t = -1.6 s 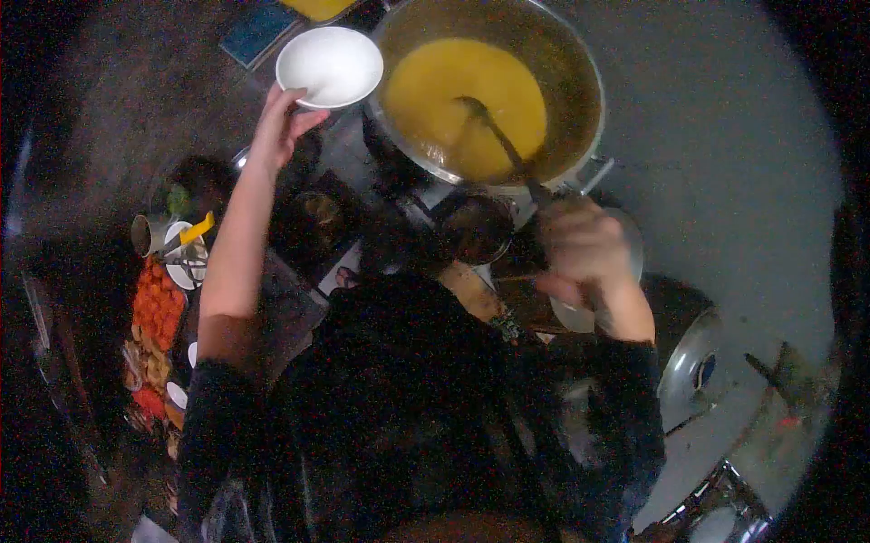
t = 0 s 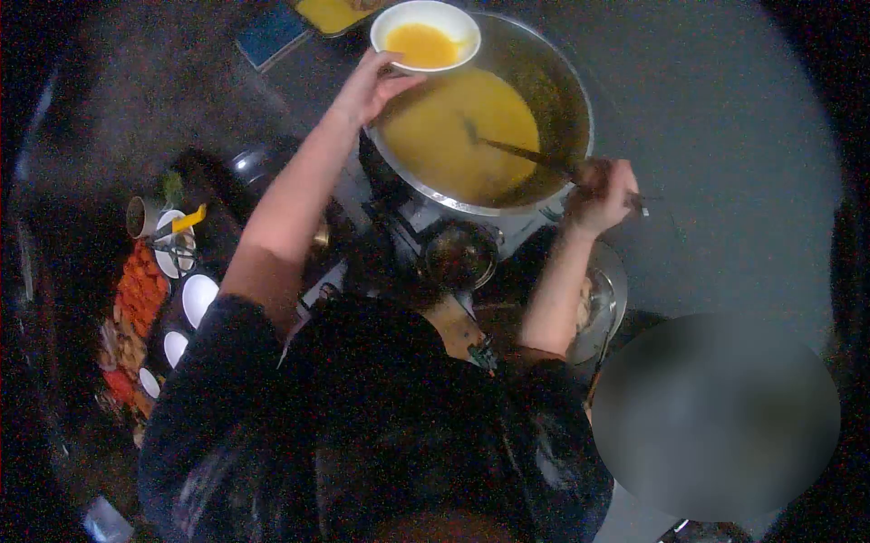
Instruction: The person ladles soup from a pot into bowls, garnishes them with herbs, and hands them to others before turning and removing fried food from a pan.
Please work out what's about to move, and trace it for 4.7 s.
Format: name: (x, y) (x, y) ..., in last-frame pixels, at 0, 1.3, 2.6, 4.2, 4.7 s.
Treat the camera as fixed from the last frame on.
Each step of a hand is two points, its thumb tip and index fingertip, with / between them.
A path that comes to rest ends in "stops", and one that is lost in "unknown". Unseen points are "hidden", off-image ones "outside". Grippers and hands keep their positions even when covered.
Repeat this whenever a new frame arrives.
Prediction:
white soup bowl: (426, 37) (418, 35) (327, 107) (234, 394) (234, 394)
white soup bowl: (200, 300) (200, 300) (200, 300) (207, 339) (248, 275)
long-handled metal ladle: (537, 159) (536, 162) (582, 185) (279, 306) (352, 179)
left hand: (395, 52)/(400, 45) (391, 55)/(390, 37) (309, 146)/(308, 116) (223, 364)/(228, 352) (236, 305)/(218, 292)
right hand: (627, 174)/(615, 180) (623, 197)/(610, 204) (746, 352)/(712, 363) (302, 323)/(299, 323) (329, 188)/(333, 184)

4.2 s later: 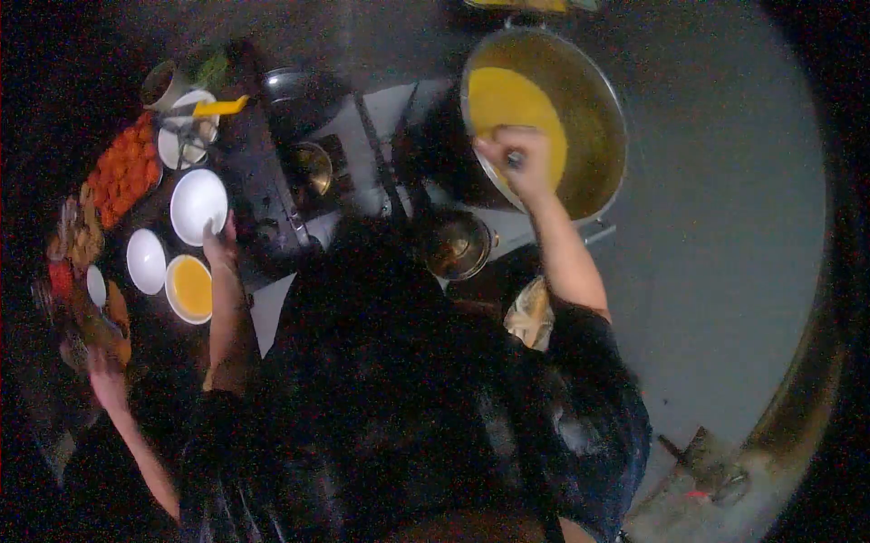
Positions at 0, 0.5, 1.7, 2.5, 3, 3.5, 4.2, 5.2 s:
white soup bowl: (198, 206) (320, 143) (551, 88) (579, 58) (537, 72) (572, 89) (534, 57) (526, 82)
long-handled metal ladle: (514, 157) (598, 114) (690, 237) (666, 194) (691, 232) (712, 231) (662, 214) (699, 226)
left hand: (221, 237)/(230, 227) (323, 156)/(310, 131) (589, 102)/(567, 76) (595, 71)/(587, 69) (565, 82)/(543, 57) (588, 102)/(567, 76) (559, 70)/(541, 49) (511, 111)/(501, 79)
right hand: (537, 182)/(536, 180) (580, 107)/(583, 107) (735, 349)/(719, 347) (701, 226)/(693, 230) (742, 354)/(725, 353) (748, 393)/(732, 388) (729, 302)/(711, 305) (771, 337)/(751, 336)

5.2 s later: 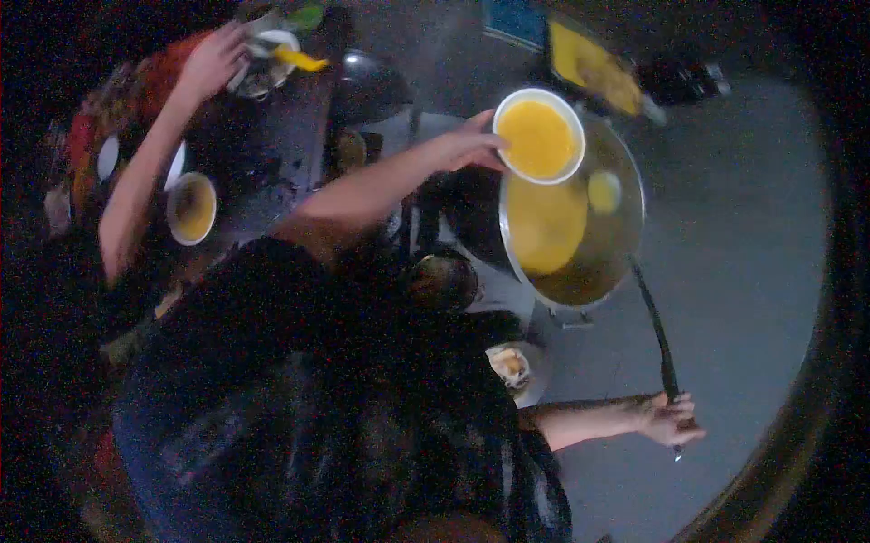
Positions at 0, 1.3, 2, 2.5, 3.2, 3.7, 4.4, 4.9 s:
white soup bowl: (538, 136) (192, 147) stops
white soup bowl: (174, 164) (142, 219) (270, 316) (452, 168) (594, 135) (570, 130) (602, 161) (592, 135)
long-handled metal ladle: (648, 301) (608, 196) (559, 187) (640, 265) (617, 294) (601, 301) (660, 336) (596, 291)
left hand: (508, 138)/(513, 115) (249, 161)/(244, 164) (268, 269)/(272, 261) (384, 162)/(387, 152) (595, 130)/(587, 111) (570, 126)/(567, 96) (589, 158)/(587, 143) (584, 128)/(582, 113)
right hand: (700, 428)/(677, 421) (599, 184)/(603, 174) (557, 177)/(555, 170) (663, 290)/(664, 299) (637, 329)/(636, 336) (653, 408)/(633, 402) (647, 483)/(642, 467) (660, 365)/(642, 364)

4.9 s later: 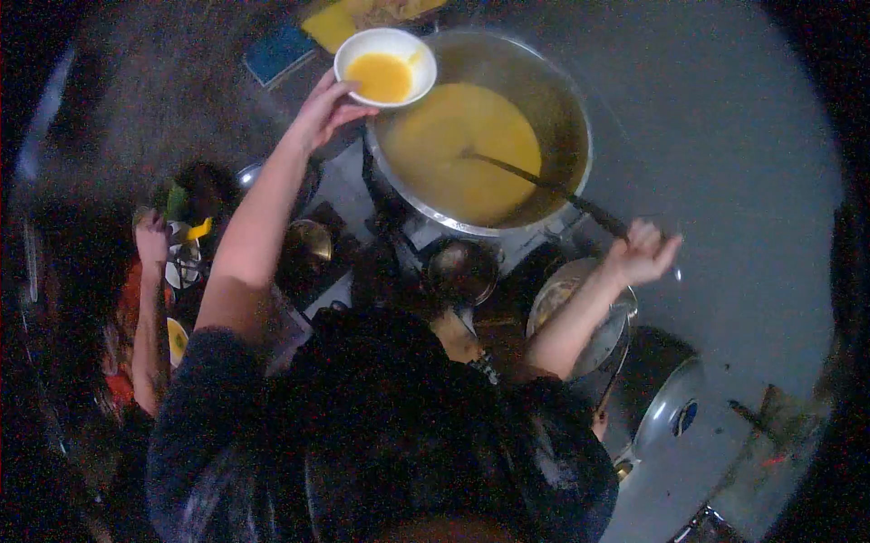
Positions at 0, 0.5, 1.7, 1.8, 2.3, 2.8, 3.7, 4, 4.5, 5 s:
white soup bowl: (385, 68) (435, 94) (412, 84) (428, 86) (446, 87) (298, 258) (238, 265) stops
long-handled metal ladle: (560, 191) (617, 189) (625, 179) (629, 185) (656, 170) (507, 136) stops
wire skimmer with wooden handle: hidden hidden hidden hidden hidden hidden hidden (631, 426) (638, 393) (667, 392)
batch of fried spring rolls: (566, 314) (566, 314) (566, 314) (566, 314) (566, 314) (566, 314) (566, 314) (566, 314) (612, 293) (628, 302)
left hand: (356, 80)/(355, 63) (413, 103)/(400, 88) (381, 96)/(377, 81) (399, 94)/(393, 81) (385, 129)/(385, 103) (272, 316)/(260, 302) (254, 334)/(256, 348) (261, 363)/(253, 341) (248, 160)/(242, 132) (379, 362)/(379, 355)
right hand: (681, 236)/(656, 250) (750, 389)/(718, 389) (749, 372)/(717, 373) (753, 377)/(721, 377) (762, 345)/(746, 332) (455, 144)/(463, 141) (639, 389)/(651, 394) (612, 414)/(621, 415) (594, 398)/(595, 399) (614, 389)/(617, 388)

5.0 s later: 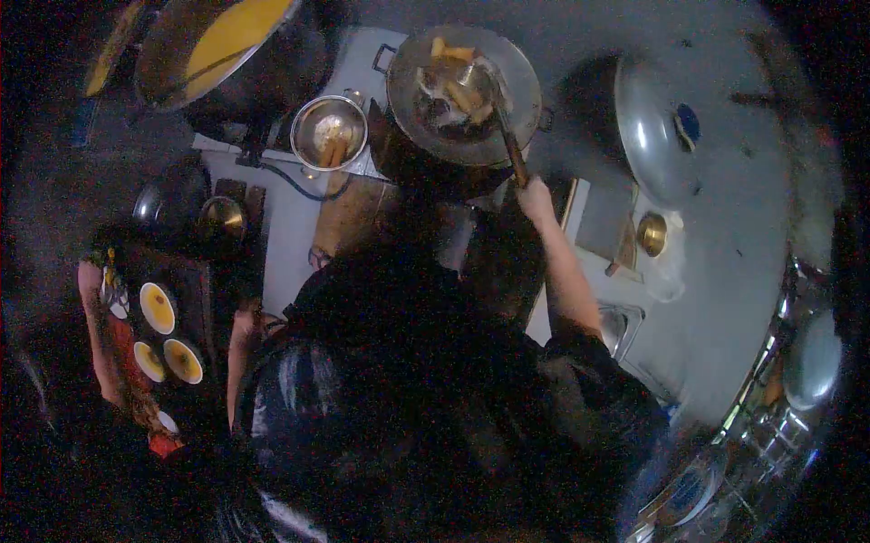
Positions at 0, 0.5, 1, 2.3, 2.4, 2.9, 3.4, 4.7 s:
wire skimmer with wooden handle: (506, 129) (483, 116) (492, 128) (376, 40) (376, 40) (376, 40) (452, 69) (575, 38)
batch of fried spring rolls: (457, 79) (439, 99) (443, 87) (433, 30) (433, 30) (433, 30) (433, 30) (536, 40)
left hand: (261, 303)/(264, 297) (244, 287)/(245, 282) (235, 265)/(235, 254) (283, 134)/(289, 143) (289, 128)/(294, 137) (196, 144)/(193, 142) (249, 209)/(244, 200) (309, 118)/(304, 126)
right hand: (518, 182)/(528, 180) (502, 148)/(513, 150) (496, 178)/(504, 184) (367, 110)/(371, 105) (375, 109)/(378, 107) (393, 128)/(395, 127) (434, 175)/(458, 173) (567, 87)/(569, 87)

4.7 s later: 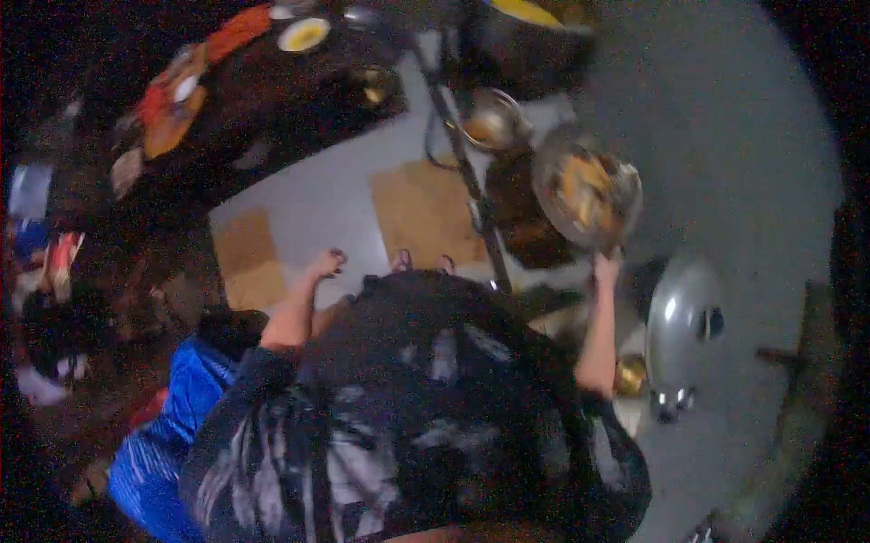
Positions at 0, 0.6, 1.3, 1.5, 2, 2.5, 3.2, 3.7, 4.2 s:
wire skimmer with wooden handle: (609, 224) (589, 216) (589, 306) (608, 284) (544, 306) (547, 318) (554, 293) (537, 294) (607, 316)
batch of fried spring rolls: (587, 187) (567, 155) (565, 210) (570, 209) (547, 215) (555, 211) (547, 203) (542, 200) (575, 216)
left hand: (345, 258)/(343, 256) (325, 238)/(325, 239) (317, 262)/(316, 260) (314, 262)/(313, 259) (314, 275)/(314, 271) (322, 260)/(321, 257) (317, 267)/(317, 264) (317, 250)/(314, 250) (323, 273)/(320, 265)
right hand: (597, 252)/(601, 251) (570, 255)/(572, 259) (572, 311)/(572, 313) (588, 287)/(589, 290) (542, 315)/(544, 316) (545, 332)/(544, 331) (545, 300)/(547, 304) (546, 325)/(545, 320) (588, 302)/(587, 309)

